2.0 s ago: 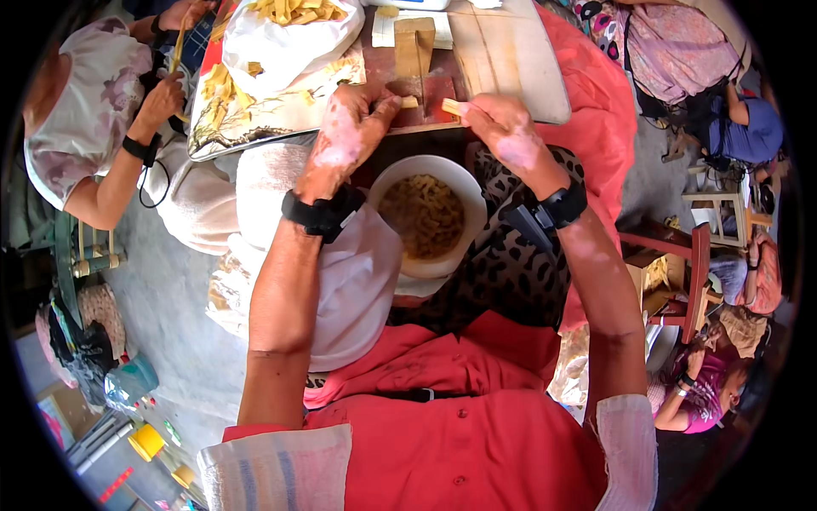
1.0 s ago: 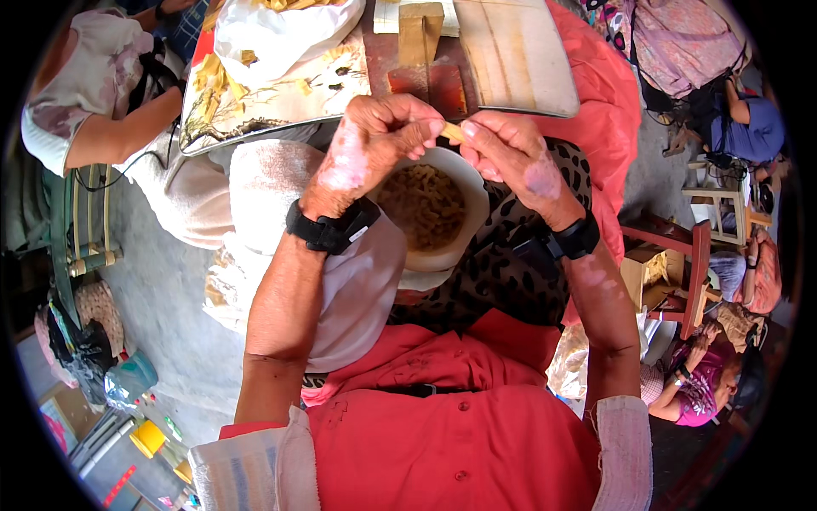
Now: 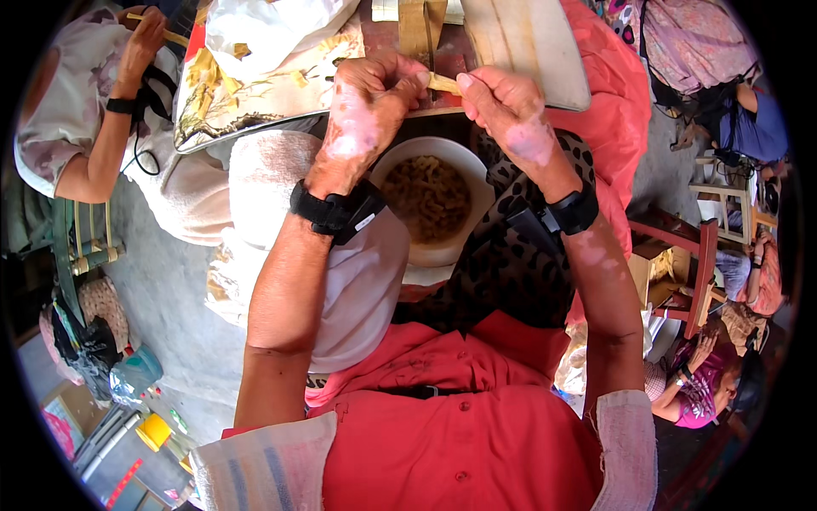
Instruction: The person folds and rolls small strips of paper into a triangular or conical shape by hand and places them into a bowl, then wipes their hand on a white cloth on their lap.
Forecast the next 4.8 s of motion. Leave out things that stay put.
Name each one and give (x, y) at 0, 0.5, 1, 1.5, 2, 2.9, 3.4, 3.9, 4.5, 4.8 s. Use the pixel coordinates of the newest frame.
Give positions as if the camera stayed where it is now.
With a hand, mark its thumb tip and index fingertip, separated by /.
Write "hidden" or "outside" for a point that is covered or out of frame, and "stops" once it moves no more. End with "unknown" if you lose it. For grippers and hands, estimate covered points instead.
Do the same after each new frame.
short yellow strip piece: (443, 84) (452, 146) hidden hidden hidden hidden hidden hidden hidden hidden
left hand: (422, 75)/(424, 80) (374, 42)/(374, 40) outside (338, 36)/(349, 10) (395, 105)/(403, 91) (450, 193)/(466, 186) (432, 284)/(457, 262) (458, 232)/(459, 213) (454, 226)/(455, 217) (446, 218)/(447, 213)
right hand: (463, 79)/(461, 99) (466, 158)/(467, 160) (609, 204)/(595, 200) (533, 256)/(534, 250) (543, 251)/(542, 243) (512, 98)/(512, 85) (524, 257)/(519, 246) (497, 271)/(493, 244) (492, 275)/(488, 245) (498, 271)/(498, 244)

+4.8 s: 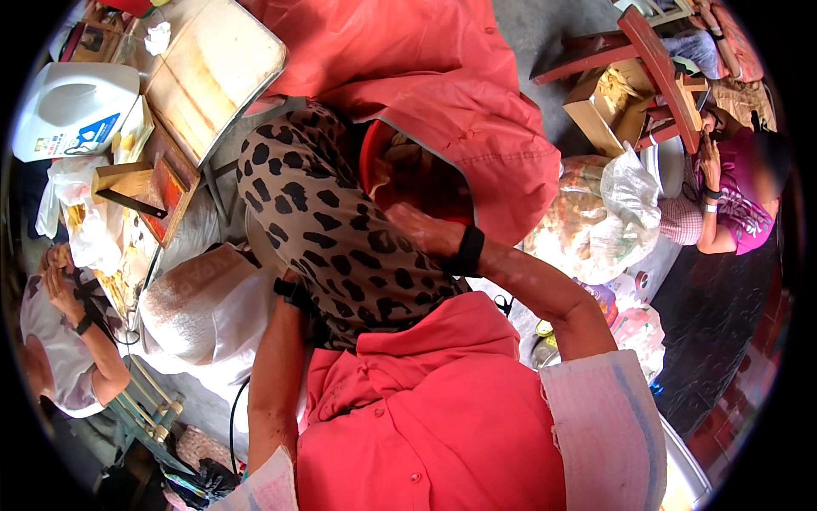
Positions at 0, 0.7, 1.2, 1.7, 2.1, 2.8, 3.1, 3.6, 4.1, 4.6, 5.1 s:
long yellow strip: hidden hidden (185, 305) (239, 305) (251, 290) (242, 292) (233, 292) (248, 281) (254, 280) (256, 288) (265, 313)
left hand: (322, 230)/(323, 224) (252, 224)/(252, 224) (89, 367)/(101, 383) (258, 344)/(255, 334) (230, 310)/(223, 296) (242, 305)/(238, 287) (212, 305)/(204, 293) (248, 291)/(248, 279) (252, 290)/(251, 278) (245, 295)/(243, 301) (264, 335)/(254, 327)
right hand: (399, 243)/(378, 220) (392, 244)/(381, 227) (416, 245)/(409, 237) (450, 192)/(440, 174) (308, 289)/(283, 269) (273, 312)/(235, 262) (270, 305)/(267, 293) (264, 301)/(243, 266) (263, 279)/(262, 273) (271, 291)/(279, 283) (293, 316)/(308, 308)

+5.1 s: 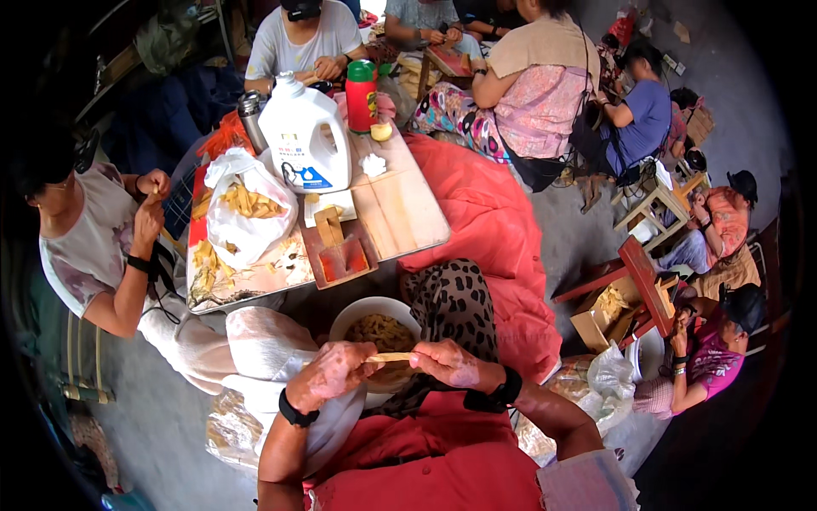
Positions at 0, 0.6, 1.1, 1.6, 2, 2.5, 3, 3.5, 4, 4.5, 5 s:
long yellow strip: (392, 356) (376, 394) (357, 362) (362, 364) (346, 363) (406, 349) (414, 348) (415, 359) (422, 368) (418, 360) (433, 366)
left hand: (384, 368)/(373, 364) (342, 399)/(344, 418) (307, 356)/(325, 384) (316, 349)/(343, 370) (315, 373)/(343, 363) (409, 377)/(409, 361) (410, 377)/(411, 364) (414, 389)/(407, 386) (421, 397)/(421, 392) (398, 359)/(397, 354) (424, 382)/(426, 381)
right hand: (415, 361)/(418, 364) (407, 402)/(404, 399) (390, 377)/(387, 369) (387, 377)/(386, 378) (389, 384)/(383, 380) (410, 371)/(409, 375) (420, 379)/(418, 378) (420, 371)/(411, 379) (427, 373)/(420, 391) (424, 365)/(413, 370) (427, 382)/(426, 387)

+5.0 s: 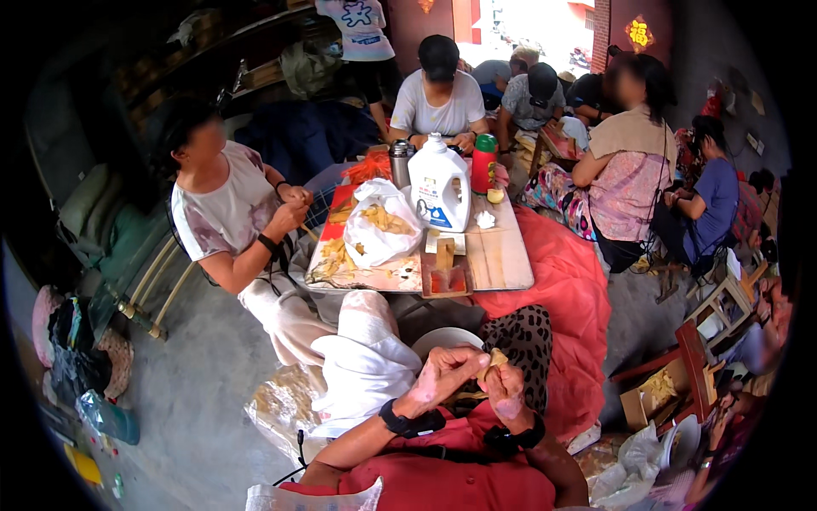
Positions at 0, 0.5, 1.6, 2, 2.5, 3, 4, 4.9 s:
long yellow strip: (495, 359) (486, 358) (486, 359) (485, 369) (485, 355) (471, 350) (462, 351) (464, 356)
left hand: (486, 365)/(487, 367) (470, 343)/(471, 355) (485, 367)/(488, 358) (485, 375)/(487, 375) (481, 354)/(486, 360) (451, 347)/(457, 352) (445, 343)/(450, 358) (468, 367)/(470, 352)
right hand: (486, 371)/(484, 380) (488, 368)/(486, 376) (476, 374)/(477, 372) (480, 375)/(483, 368) (493, 362)/(499, 350) (486, 363)/(494, 345) (488, 360)/(489, 358) (485, 363)/(489, 363)

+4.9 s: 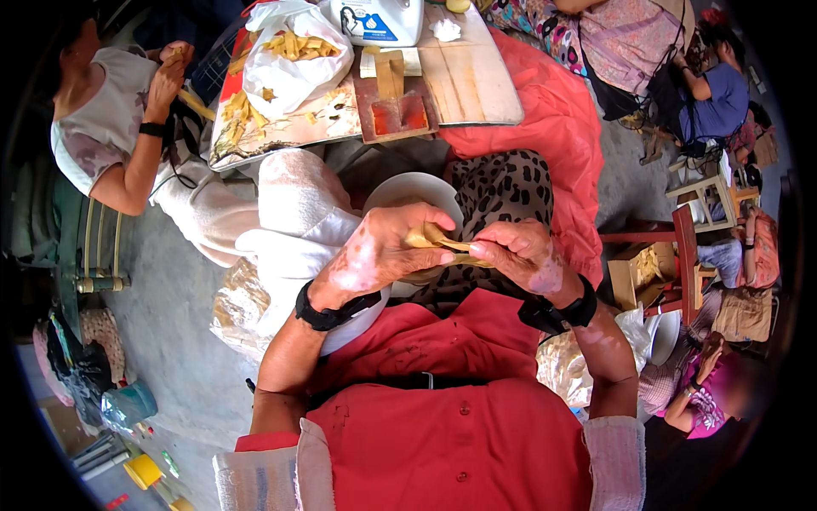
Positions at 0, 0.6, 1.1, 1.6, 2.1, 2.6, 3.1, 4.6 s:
long yellow strip: (440, 240) (442, 215) (414, 114) (429, 118) (439, 174) (420, 189) (417, 195) (427, 175)
left hand: (448, 259)/(448, 232) (401, 201)/(399, 201) (381, 104)/(383, 113) (369, 100)/(371, 110) (410, 154)/(408, 150) (399, 177)/(397, 174) (401, 193)/(394, 201) (406, 164)/(406, 159)
right hand: (475, 250)/(479, 249) (475, 223)/(476, 224) (440, 117)/(440, 127) (444, 118)/(446, 126) (454, 177)/(455, 185) (439, 197)/(437, 204) (432, 203)/(434, 208) (433, 174)/(417, 182)

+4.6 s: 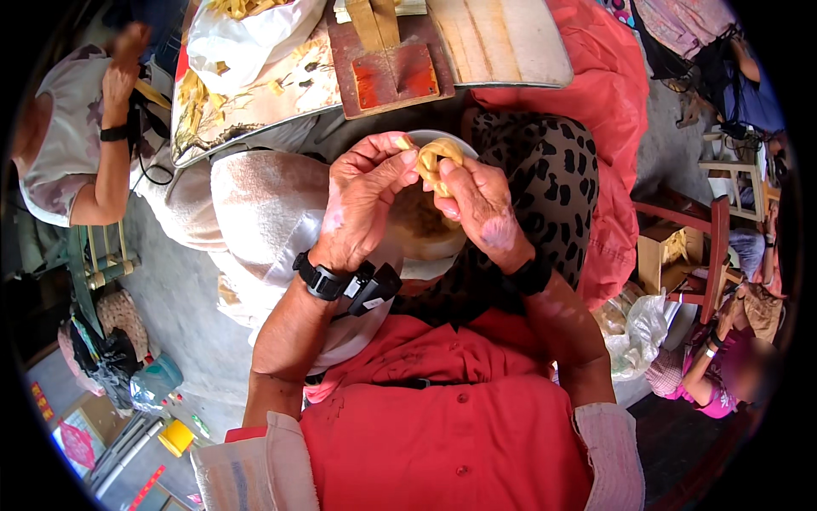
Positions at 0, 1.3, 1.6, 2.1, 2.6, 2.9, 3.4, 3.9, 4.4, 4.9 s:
long yellow strip: (438, 162) (432, 174) (433, 171) (433, 208) (432, 220) (430, 208) (443, 211) (429, 238) (397, 92) (406, 78)
left hand: (407, 150)/(408, 138) (423, 192)/(432, 177) (422, 178)/(429, 184) (415, 207)/(420, 217) (399, 222)/(402, 232) (386, 217)/(391, 220) (442, 230)/(450, 203) (380, 231)/(381, 234) (353, 85)/(359, 103) (366, 69)/(369, 83)
right hand: (446, 163)/(424, 172) (437, 189)/(435, 188) (444, 181)/(447, 180) (444, 230)/(451, 198) (446, 246)/(449, 209) (464, 225)/(465, 209) (455, 221)/(461, 216) (463, 249)/(468, 245) (429, 93)/(451, 104) (433, 81)/(444, 92)

